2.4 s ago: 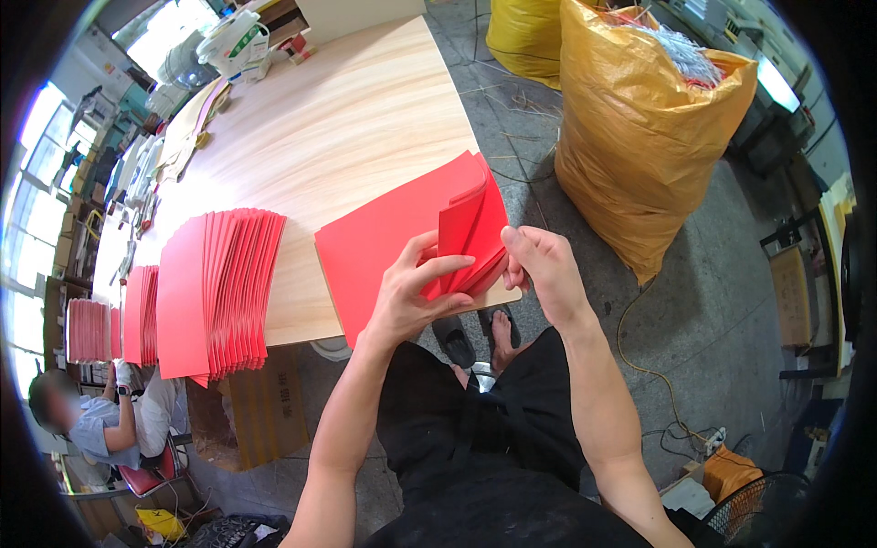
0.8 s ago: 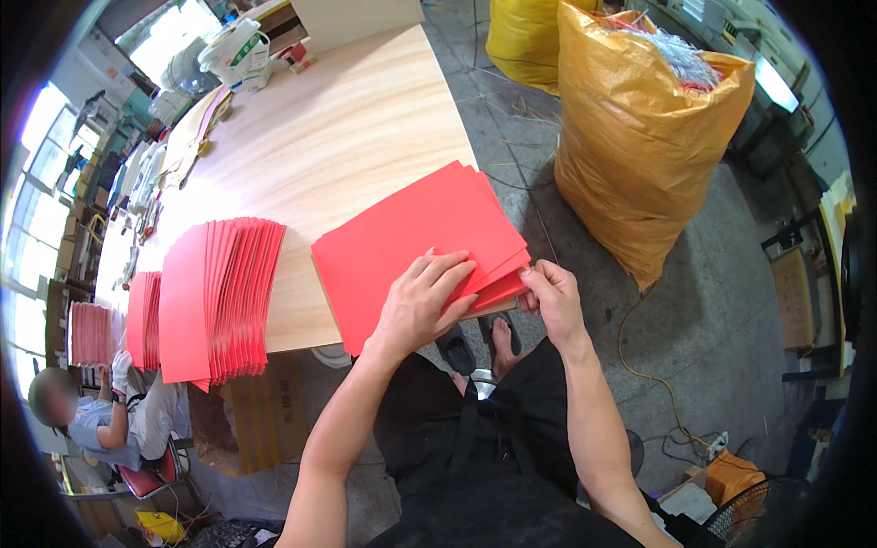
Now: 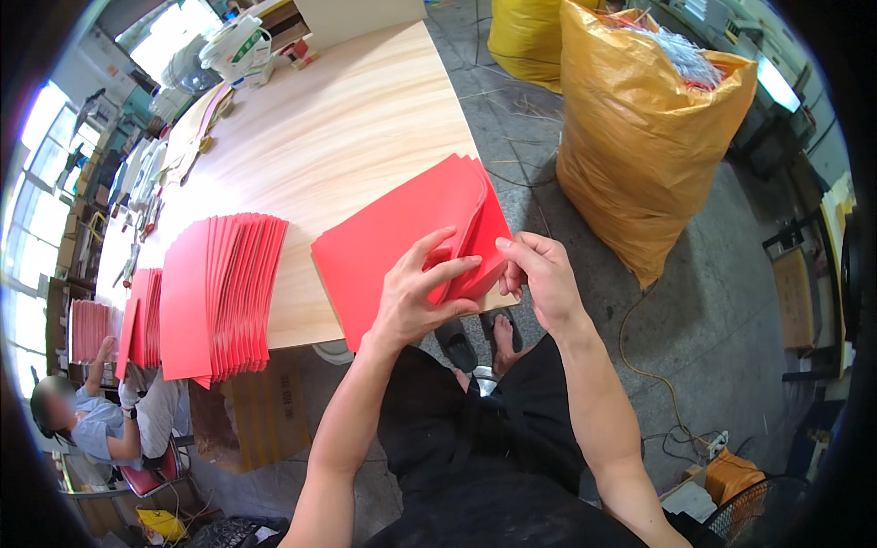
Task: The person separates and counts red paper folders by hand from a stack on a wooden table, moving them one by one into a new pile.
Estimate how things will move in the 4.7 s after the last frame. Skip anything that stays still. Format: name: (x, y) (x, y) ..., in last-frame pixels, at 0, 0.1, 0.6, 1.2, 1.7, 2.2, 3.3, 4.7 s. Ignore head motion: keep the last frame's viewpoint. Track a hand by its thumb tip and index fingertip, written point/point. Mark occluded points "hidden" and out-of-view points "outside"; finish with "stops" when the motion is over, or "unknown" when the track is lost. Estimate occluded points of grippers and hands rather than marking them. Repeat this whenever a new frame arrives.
left hand: (478, 305)/(476, 260) (477, 306)/(476, 260) (463, 288)/(476, 257) (474, 305)/(471, 260) (476, 304)/(475, 262) (473, 291)/(475, 253) (477, 299)/(477, 258) (472, 289)/(477, 261)
right hand: (501, 239)/(510, 268) (501, 239)/(510, 270) (503, 242)/(510, 274) (502, 238)/(510, 271) (499, 300)/(494, 279) (492, 306)/(481, 285) (500, 240)/(500, 267) (501, 240)/(507, 275)

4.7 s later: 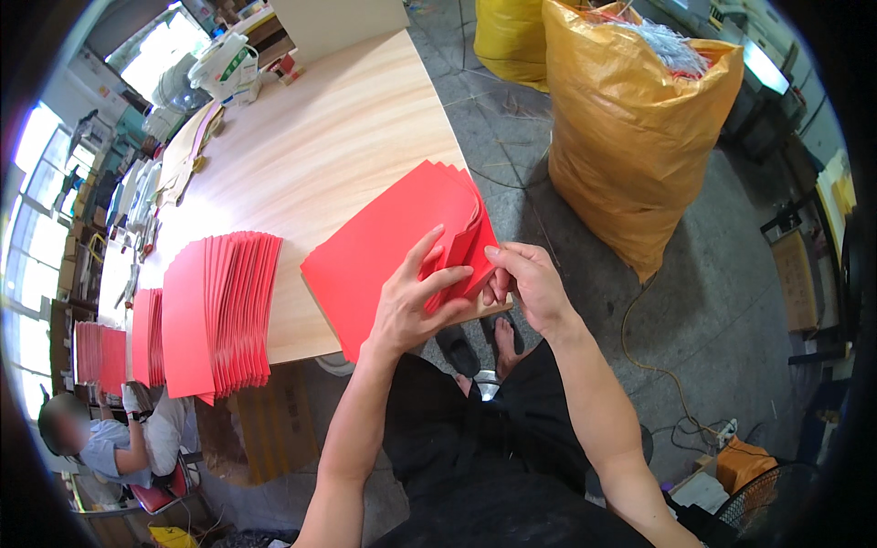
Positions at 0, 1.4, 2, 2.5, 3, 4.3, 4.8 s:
left hand: (463, 296)/(466, 268) (468, 293)/(456, 245) (452, 284)/(476, 258) (478, 313)/(470, 267) (471, 305)/(471, 266) (474, 305)/(474, 265) (469, 292)/(468, 255)
right hand: (489, 246)/(497, 280) (498, 295)/(485, 282) (497, 255)/(500, 280) (495, 247)/(492, 282) (501, 253)/(503, 288) (489, 303)/(487, 290) (495, 301)/(473, 284)

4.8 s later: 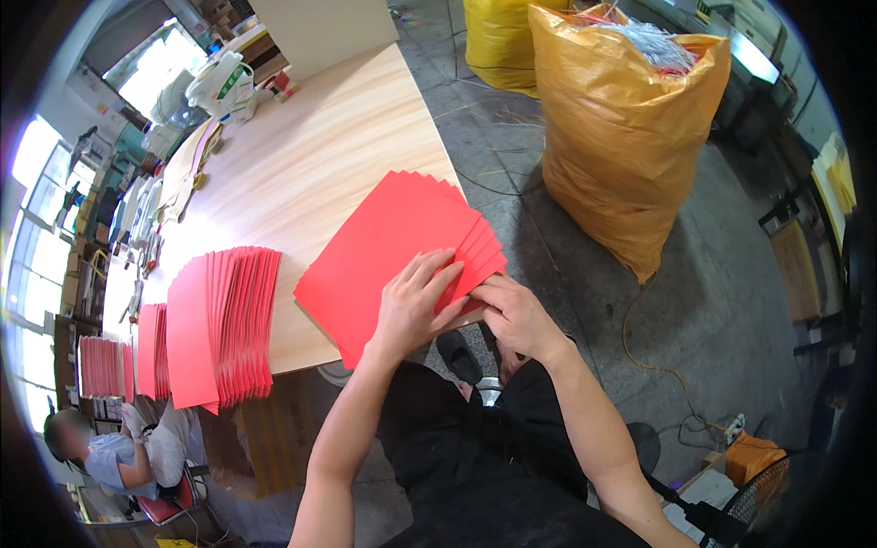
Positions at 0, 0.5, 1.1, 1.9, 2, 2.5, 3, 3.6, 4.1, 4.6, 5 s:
stack of red paper folders: (393, 262) (391, 263) (388, 262) (389, 263) (390, 262) (391, 262) (392, 263) (388, 263) (389, 262) (399, 258) (434, 271)
left hand: (462, 298)/(459, 262) (459, 291)/(458, 248) (445, 291)/(463, 266) (466, 305)/(467, 266) (465, 304)/(466, 264) (467, 307)/(466, 265) (466, 304)/(465, 263) (460, 299)/(468, 268) (473, 309)/(483, 274) (483, 292)/(471, 238) (438, 317)/(414, 274)
right hand: (487, 306)/(466, 291) (499, 283)/(515, 289) (483, 254)/(489, 283) (490, 260)/(493, 292) (494, 264)/(495, 292) (495, 264)/(493, 290) (501, 266)/(498, 290) (488, 254)/(486, 279) (513, 220)/(491, 239) (474, 217)/(477, 223) (520, 242)/(516, 242)

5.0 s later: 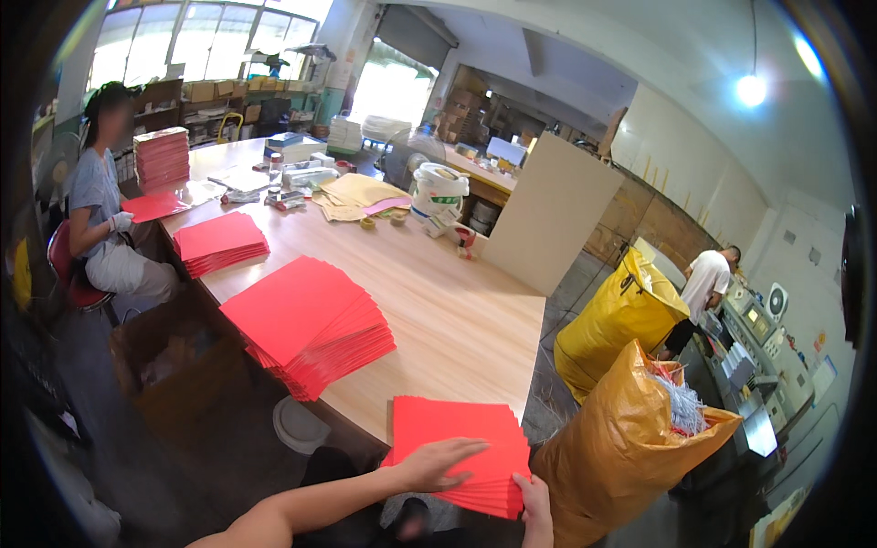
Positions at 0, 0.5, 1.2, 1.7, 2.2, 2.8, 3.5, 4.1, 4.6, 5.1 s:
stack of red paper folders: (458, 448) (466, 482) (332, 308) (301, 300) stops
dark smartphone: hidden hidden hidden hidden hidden hidden hidden hidden (265, 524) (257, 542)
left hand: (465, 471)/(479, 441) (412, 487)/(420, 480) (262, 365)/(264, 337) (249, 326)/(253, 321) (227, 327)/(235, 328) (319, 544)/(311, 540) (330, 531)/(348, 532) (317, 547)/(311, 517) (256, 533)/(249, 523) outside/(255, 541)
right hand: (515, 473)/(511, 472) (526, 508)/(521, 504) (431, 522)/(419, 523) (433, 542)/(428, 547) (428, 543)/(422, 546) outside (400, 540)/(405, 542) (414, 542)/(414, 543) stops

